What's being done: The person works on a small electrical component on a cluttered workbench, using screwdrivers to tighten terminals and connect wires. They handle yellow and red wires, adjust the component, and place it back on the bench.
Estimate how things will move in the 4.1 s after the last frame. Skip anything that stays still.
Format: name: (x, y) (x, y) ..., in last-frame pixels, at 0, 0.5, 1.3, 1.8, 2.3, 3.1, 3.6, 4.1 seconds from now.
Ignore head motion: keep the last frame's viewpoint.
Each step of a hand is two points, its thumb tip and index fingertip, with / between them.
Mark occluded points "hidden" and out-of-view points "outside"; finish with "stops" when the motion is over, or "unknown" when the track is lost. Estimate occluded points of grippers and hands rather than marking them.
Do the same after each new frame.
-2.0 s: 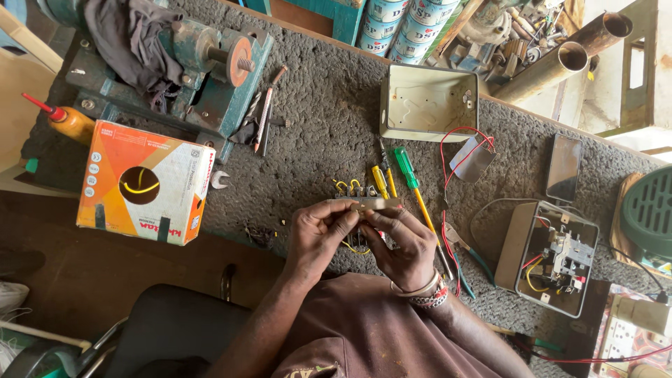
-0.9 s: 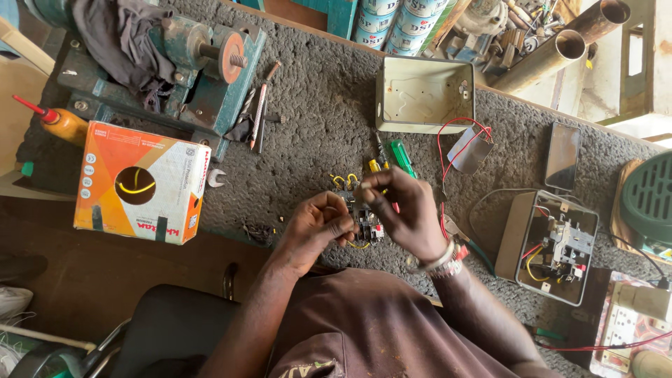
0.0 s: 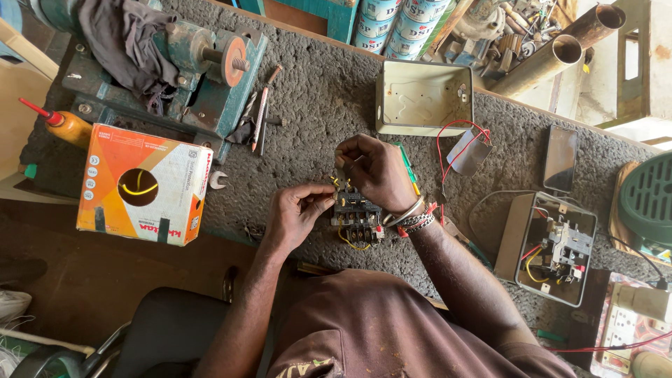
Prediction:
flat metal strip: (341, 176) (324, 161) (310, 181) stops
red-handled screwdriver: (402, 231) (402, 231) (418, 183) (377, 174) (362, 172) (350, 193) (354, 186) (357, 181)
black contactor with yellow wires: (357, 215) (357, 215) (357, 215) (357, 215) (357, 215) (357, 215) (352, 223) (353, 229)
left hand: (330, 201)/(331, 189) (316, 187)/(313, 184) (303, 192)/(304, 187) (350, 200)/(358, 185) (342, 198)/(352, 187) (341, 201)/(349, 193) (342, 199)/(342, 200) (359, 197)/(340, 184)
right hand: (339, 161)/(341, 153) (352, 154)/(351, 142) (426, 195)/(435, 185) (374, 172)/(383, 136) (350, 181)/(363, 141) (344, 201)/(342, 175) (349, 161)/(347, 184) (331, 204)/(332, 179)

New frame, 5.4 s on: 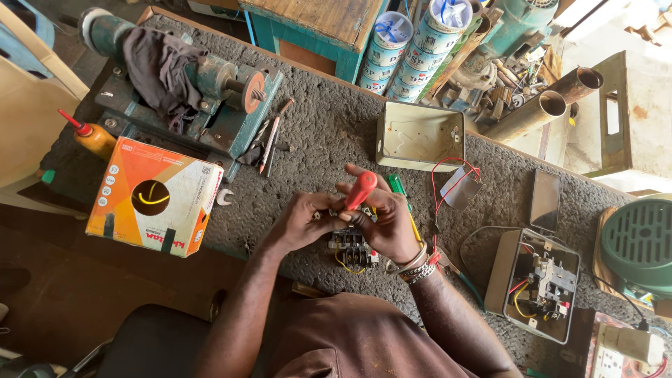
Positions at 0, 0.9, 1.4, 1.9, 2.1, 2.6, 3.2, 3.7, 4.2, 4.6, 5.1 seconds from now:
red-handled screwdriver: (357, 195) (330, 196) (280, 170) (284, 181) stops
black contactor with yellow wires: (353, 242) (352, 242) (359, 231) (351, 225) (349, 223) (341, 217) (318, 221) (314, 221) (313, 221) stops
left hand: (348, 226)/(347, 213) (343, 225)/(333, 212) (307, 209)/(299, 203) (329, 204)/(318, 197) (344, 205)/(337, 194) (305, 212)/(295, 192) (323, 229)/(322, 204) stops
right hand: (342, 217)/(341, 202) (349, 210)/(347, 196) (344, 249)/(338, 226) (343, 238)/(344, 226) (343, 234)/(341, 220) (329, 238)/(327, 205) (325, 222)/(322, 202) (325, 224)/(323, 213) (327, 222)/(323, 214) (321, 222)/(326, 205) (322, 224)/(325, 208)

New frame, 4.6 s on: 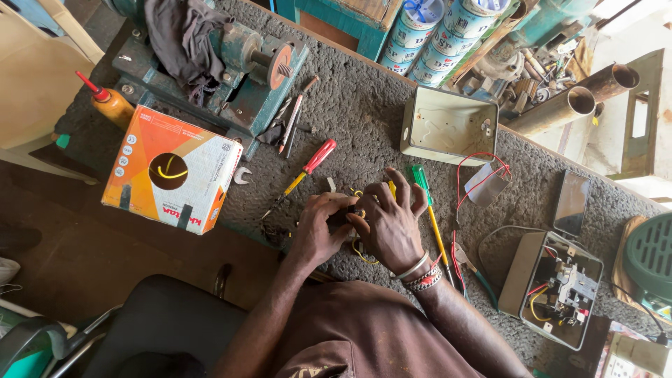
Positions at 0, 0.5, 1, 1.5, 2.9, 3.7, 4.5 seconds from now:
black contactor with yellow wires: (345, 219) (345, 219) (345, 220) (351, 221) (399, 220) stops
left hand: (354, 226)/(353, 198) (353, 225)/(355, 198) (353, 226)/(355, 198) (357, 229)/(354, 200) (380, 213)/(381, 218) (386, 243)/(387, 240) (386, 237)/(386, 240)
right hand: (353, 219)/(359, 202) (354, 221)/(358, 205) (354, 220)/(357, 206) (362, 213)/(361, 204) (390, 231)/(398, 225) (389, 250)/(399, 239) (392, 248)/(400, 238)

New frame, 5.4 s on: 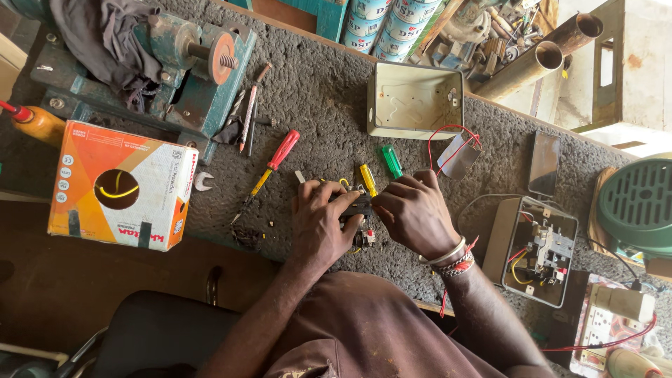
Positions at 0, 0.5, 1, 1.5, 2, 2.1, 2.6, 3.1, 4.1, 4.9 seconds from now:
left hand: (358, 220)/(353, 194) (359, 217)/(355, 193) (358, 219)/(354, 193) (361, 217)/(354, 193) (358, 219)/(354, 194) (358, 220)/(354, 194) (357, 220)/(355, 194) (358, 221)/(355, 196) (359, 222)/(357, 198) (282, 188)/(276, 172)
right hand: (375, 209)/(375, 206) (368, 209)/(372, 202) (360, 207)/(374, 200) (363, 213)/(376, 203) (365, 207)/(376, 203) (360, 208)/(377, 206) (363, 207)/(377, 203) (365, 210)/(379, 211) stops

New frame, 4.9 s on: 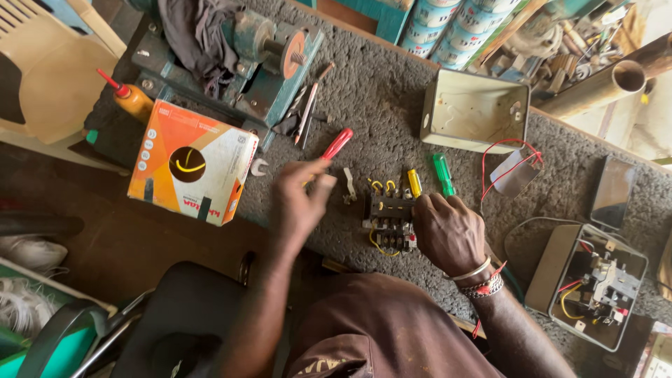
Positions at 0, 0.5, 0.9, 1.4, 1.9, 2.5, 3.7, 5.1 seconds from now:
flat metal strip: (350, 183) (348, 181) (354, 181) (382, 187) (382, 186) (381, 185) hidden (379, 184)
small yellow screwdriver: (415, 185) (415, 185) (415, 185) (416, 193) (414, 191) (415, 190) (402, 198) (394, 203)
left hand: (332, 177)/(328, 161) (348, 204)/(343, 185) (351, 200)/(351, 189) (372, 198)/(374, 191) (372, 200)/(374, 190) (373, 201)/(372, 191) (377, 200)/(382, 185) (384, 210)/(381, 197)
right hand: (414, 211)/(425, 213) (410, 207)/(428, 217) (426, 211)/(441, 216) (397, 192)/(394, 178) (389, 191)/(386, 180) (394, 188)/(390, 176) (404, 202)/(415, 179) (390, 211)/(404, 199)

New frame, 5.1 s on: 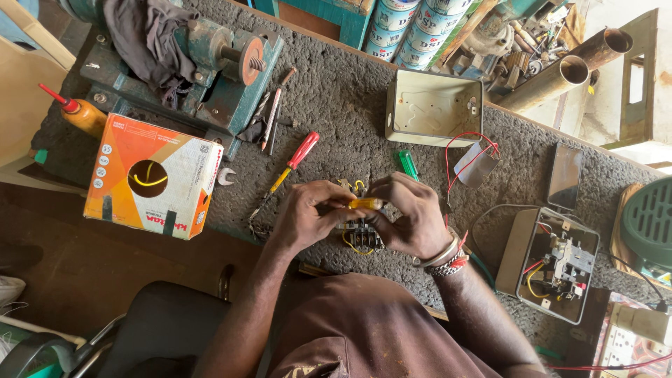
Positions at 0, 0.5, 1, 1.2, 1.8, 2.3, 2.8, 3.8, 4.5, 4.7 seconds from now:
small yellow screwdriver: (363, 204) (353, 206) (352, 202) (351, 208) stops
left hand: (354, 212)/(350, 200) (358, 224)/(356, 197) (363, 212)/(361, 174) (358, 210)/(346, 149) (366, 215)/(333, 137) (356, 208)/(333, 134) (360, 207)/(329, 135) (359, 211)/(330, 138) (355, 206)/(343, 139) (359, 214)/(334, 138)
right hand: (358, 212)/(370, 199) (360, 210)/(375, 196) (351, 207)/(371, 191) (360, 216)/(358, 196) (347, 226)/(367, 199) (362, 215)/(363, 199) (353, 209)/(368, 196) (345, 217)/(371, 202) (358, 212)/(360, 197) (356, 219)/(361, 195)

